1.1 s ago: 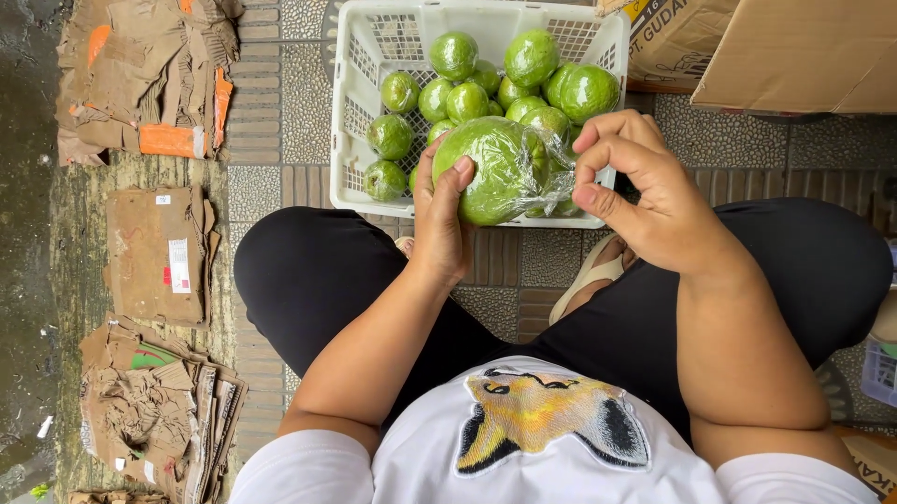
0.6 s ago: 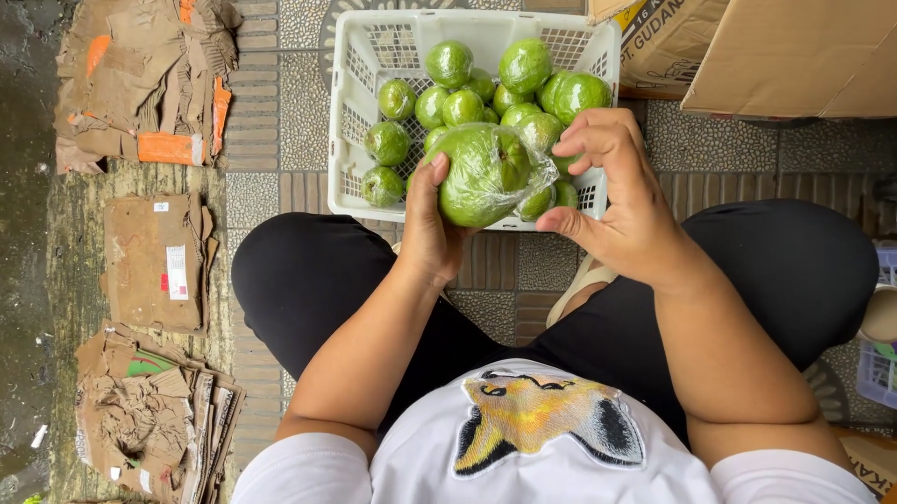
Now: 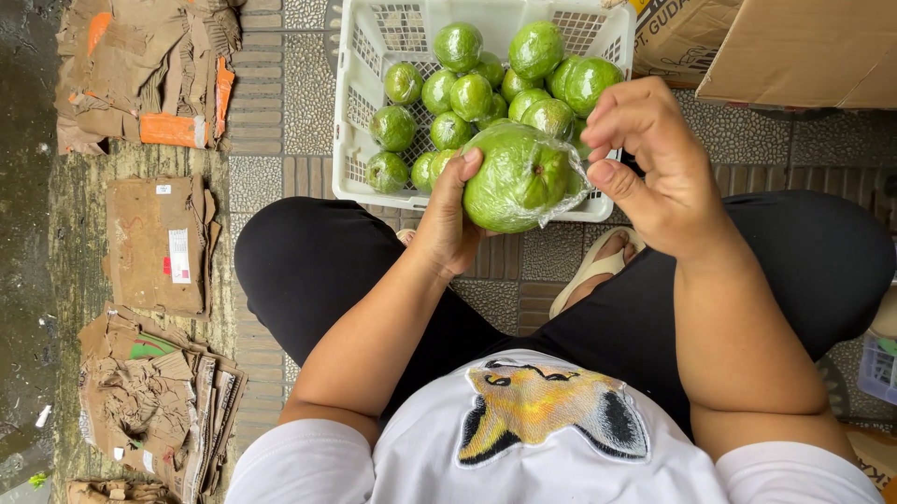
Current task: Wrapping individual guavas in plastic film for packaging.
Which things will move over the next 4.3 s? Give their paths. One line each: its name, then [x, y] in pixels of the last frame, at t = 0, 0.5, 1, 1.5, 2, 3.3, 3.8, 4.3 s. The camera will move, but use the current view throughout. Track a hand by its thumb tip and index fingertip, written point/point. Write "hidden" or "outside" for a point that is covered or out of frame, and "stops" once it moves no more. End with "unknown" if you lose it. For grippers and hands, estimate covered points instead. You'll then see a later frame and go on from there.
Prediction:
large green guava in clear plastic film: [514, 176] [530, 190] [534, 201] [557, 217] [555, 262] [537, 225] [549, 192] [556, 188]
left hand: [473, 155]/[496, 146] [492, 157]/[514, 161] [503, 164]/[530, 169] [515, 186]/[542, 174] [572, 247]/[581, 204] [466, 166]/[477, 182] [488, 174]/[487, 184] [498, 185]/[498, 190]
right hand: [588, 165]/[587, 149] [596, 136]/[593, 155] [571, 187]/[577, 198] [580, 197]/[582, 212] [570, 219]/[538, 234] [585, 182]/[516, 177] [592, 149]/[516, 168] [597, 133]/[525, 158]

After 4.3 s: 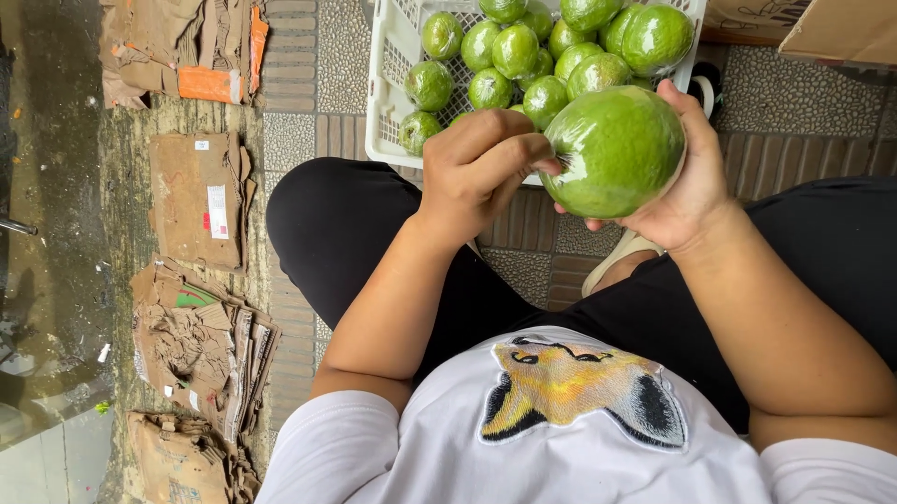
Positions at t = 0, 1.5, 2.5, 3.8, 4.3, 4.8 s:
large green guava in clear plastic film: [612, 151] [602, 110] [543, 151] [569, 105] [537, 113] [485, 140]
left hand: [549, 146]/[548, 152] [531, 105]/[580, 90] [489, 127]/[529, 118] [507, 98]/[547, 85] [477, 121]/[530, 96] [487, 178]/[468, 89]
right hand: [667, 88]/[577, 117] [696, 19]/[638, 41] [671, 156]/[670, 154] [701, 144]/[693, 151] [614, 120]/outside [503, 190]/[506, 131]

